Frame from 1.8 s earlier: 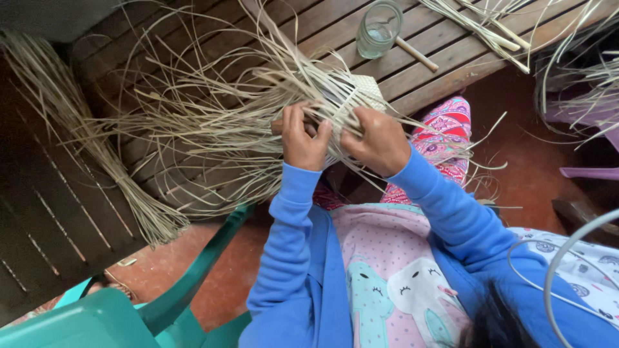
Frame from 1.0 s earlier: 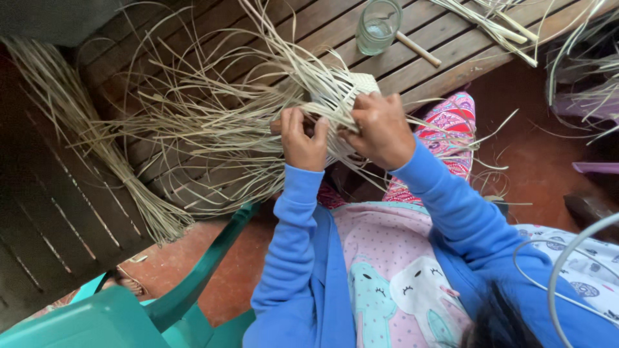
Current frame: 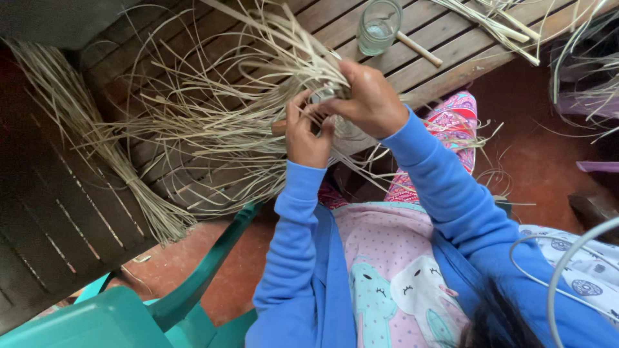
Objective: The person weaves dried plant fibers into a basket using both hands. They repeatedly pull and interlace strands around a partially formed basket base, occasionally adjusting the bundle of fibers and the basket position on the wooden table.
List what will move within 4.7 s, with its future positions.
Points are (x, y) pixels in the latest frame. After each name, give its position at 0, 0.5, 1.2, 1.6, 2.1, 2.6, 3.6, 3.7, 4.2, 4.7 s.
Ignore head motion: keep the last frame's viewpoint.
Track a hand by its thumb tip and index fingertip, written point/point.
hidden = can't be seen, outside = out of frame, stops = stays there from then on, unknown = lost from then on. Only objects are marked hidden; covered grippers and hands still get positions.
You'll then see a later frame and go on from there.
left hand: (328, 120)/(324, 106) (330, 117)/(319, 104) (335, 114)/(329, 106) (329, 110)/(325, 105) (337, 111)/(327, 95) (339, 110)/(320, 82) (337, 108)/(328, 86) (337, 109)/(329, 89) (336, 106)/(325, 87) (343, 107)/(328, 89)
right hand: (319, 110)/(329, 80) (337, 131)/(350, 121) (317, 96)/(328, 89) (348, 133)/(359, 125) (353, 128)/(372, 123) (322, 98)/(326, 88) (350, 120)/(366, 106) (348, 119)/(363, 107) (326, 87)/(337, 74) (355, 115)/(360, 104)

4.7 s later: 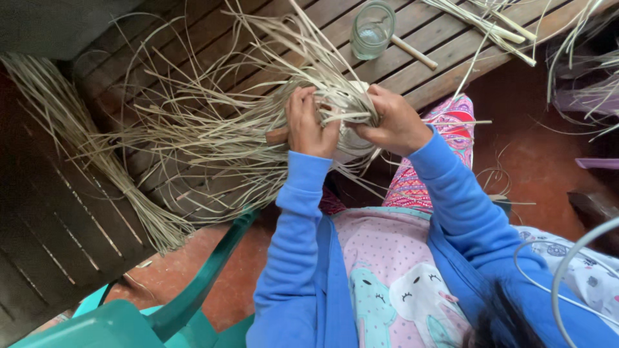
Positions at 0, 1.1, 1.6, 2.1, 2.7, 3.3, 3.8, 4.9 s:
left hand: (337, 117)/(322, 100) (333, 112)/(324, 101) (335, 112)/(320, 93) (338, 111)/(324, 93) (339, 105)/(321, 91) (339, 109)/(324, 89) (342, 105)/(332, 99) (340, 103)/(325, 92)
right hand: (348, 128)/(353, 117) (329, 97)/(345, 89) (354, 111)/(360, 98) (355, 111)/(367, 111) (329, 92)/(342, 81) (355, 117)/(363, 107) (351, 95)/(360, 92) (355, 108)/(361, 94)

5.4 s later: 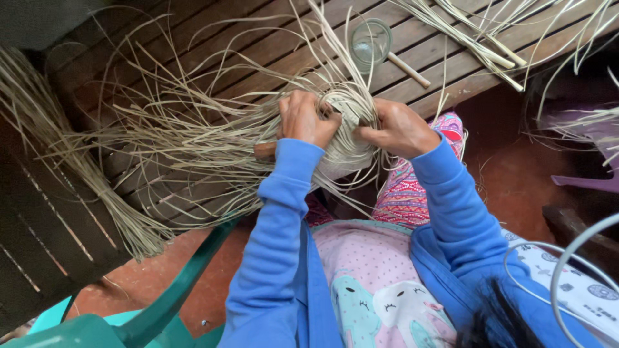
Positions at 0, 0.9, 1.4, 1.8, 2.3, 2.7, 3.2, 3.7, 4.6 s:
partly woven straw basket on a mold: (342, 135) (341, 135) (348, 145) (336, 142) (337, 153) (337, 150) (331, 151) (329, 147) (337, 137)
left hand: (336, 116)/(325, 114) (340, 115)/(328, 114) (341, 112)/(324, 99) (327, 105)/(318, 101) (337, 118)/(328, 106) (340, 122)/(334, 107) (345, 118)/(334, 102) (144, 48)/(147, 48) (333, 128)/(330, 101)
right hand: (352, 133)/(364, 125) (339, 109)/(350, 101) (352, 129)/(358, 113) (330, 192)/(336, 157) (338, 193)/(361, 135) (416, 190)/(474, 146) (313, 201)/(339, 128) (328, 184)/(342, 141) (502, 241)/(500, 213)

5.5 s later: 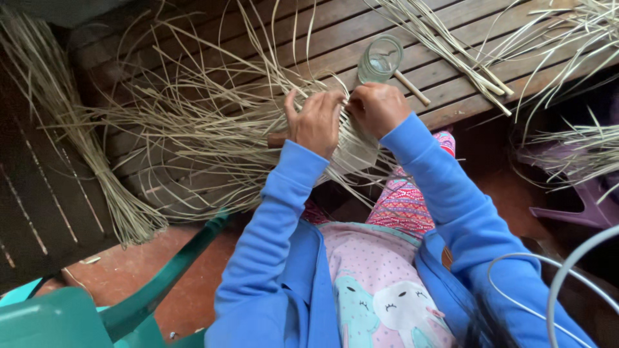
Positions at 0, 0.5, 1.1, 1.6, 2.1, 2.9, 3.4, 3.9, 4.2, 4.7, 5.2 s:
partly woven straw basket on a mold: (343, 135) (346, 137) (349, 137) (340, 143) (332, 147) (338, 137) (338, 135) (343, 137) (346, 137) (345, 137) (340, 135)
left hand: (340, 109)/(345, 99) (342, 90)/(344, 92) (354, 99)/(339, 90) (261, 107)/(241, 113) (215, 252)/(210, 250) (319, 146)/(310, 149) (318, 146)/(310, 147) (319, 144)/(310, 140) (319, 142)/(311, 139) (317, 144)/(309, 143) (315, 144)/(307, 144)
right hand: (352, 105)/(356, 102) (359, 98)/(363, 92) (358, 108)/(359, 103) (350, 110)/(349, 108) (340, 132)/(334, 121) (324, 161)/(324, 136) (320, 166)/(320, 142) (374, 126)/(373, 112) (381, 146)/(365, 111) (359, 138)/(365, 103) (484, 122)/(481, 125)

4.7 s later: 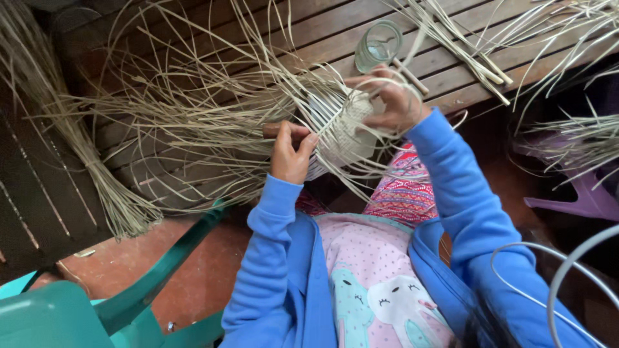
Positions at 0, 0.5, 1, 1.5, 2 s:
partly woven straw basket on a mold: (341, 129) (336, 127) (335, 126) (329, 129) (329, 130)
right hand: (355, 130)/(362, 94) (484, 113)/(480, 117) (364, 126)/(346, 91) (330, 146)/(326, 109) (322, 140)/(316, 128)

